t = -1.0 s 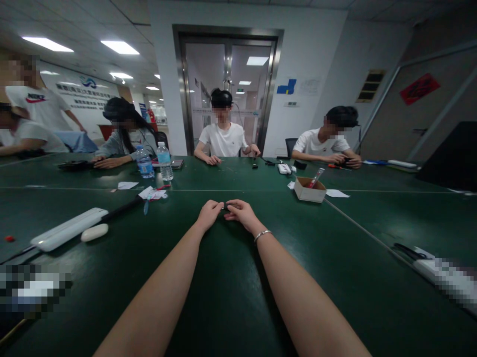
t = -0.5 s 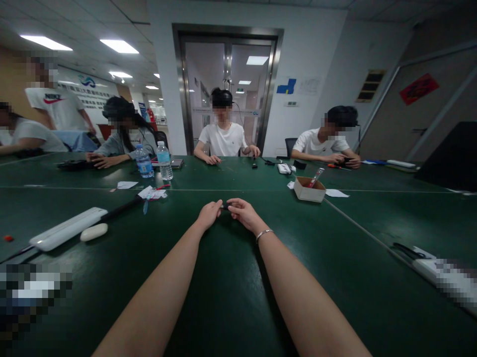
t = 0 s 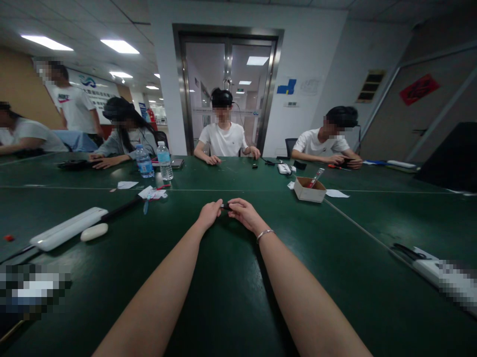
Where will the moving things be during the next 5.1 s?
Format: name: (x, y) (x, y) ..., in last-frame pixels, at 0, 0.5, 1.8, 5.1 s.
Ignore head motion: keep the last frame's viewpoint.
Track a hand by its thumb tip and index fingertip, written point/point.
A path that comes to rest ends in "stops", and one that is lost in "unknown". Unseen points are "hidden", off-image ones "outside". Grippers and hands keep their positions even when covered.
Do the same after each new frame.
right hand: (229, 207)/(230, 203) (229, 202)/(231, 203) (231, 202)/(232, 202) (181, 234)/(193, 216)

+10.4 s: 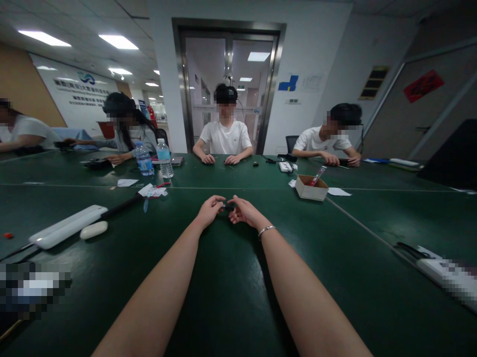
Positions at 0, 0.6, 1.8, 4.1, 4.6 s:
small black USB stick: (229, 206) (228, 206) (226, 211) hidden (125, 278)
left hand: (223, 203)/(225, 201) (223, 203)/(226, 201) (226, 203)/(221, 210) unknown
right hand: (233, 198)/(228, 203) (231, 204)/(230, 201) (227, 218)/(227, 210) unknown

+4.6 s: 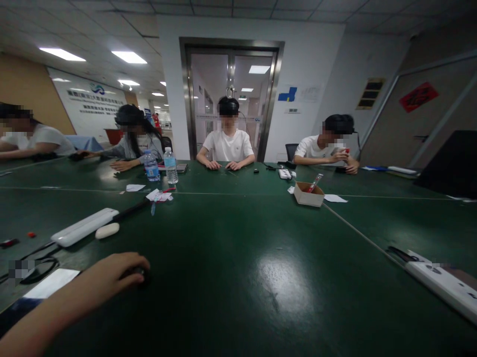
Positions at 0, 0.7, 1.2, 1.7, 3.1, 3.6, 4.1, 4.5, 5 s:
small black USB stick: (137, 273) (223, 210) (230, 212) stops
left hand: (138, 276)/(147, 271) (224, 209)/(225, 209) (228, 213)/(225, 208) (226, 210)/(225, 205) (226, 208)/(224, 210) stops

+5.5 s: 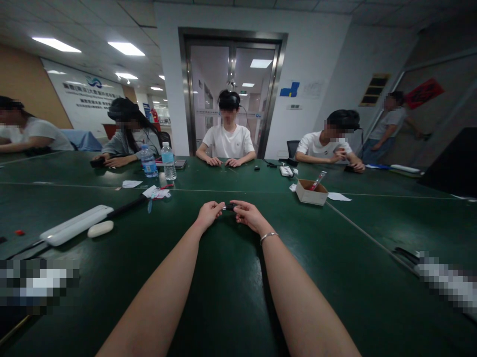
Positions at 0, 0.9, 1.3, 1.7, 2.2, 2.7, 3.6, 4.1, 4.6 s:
left hand: (225, 203)/(221, 211) (225, 201)/(223, 213) (228, 206)/(224, 208) (225, 206)/(224, 204) stops

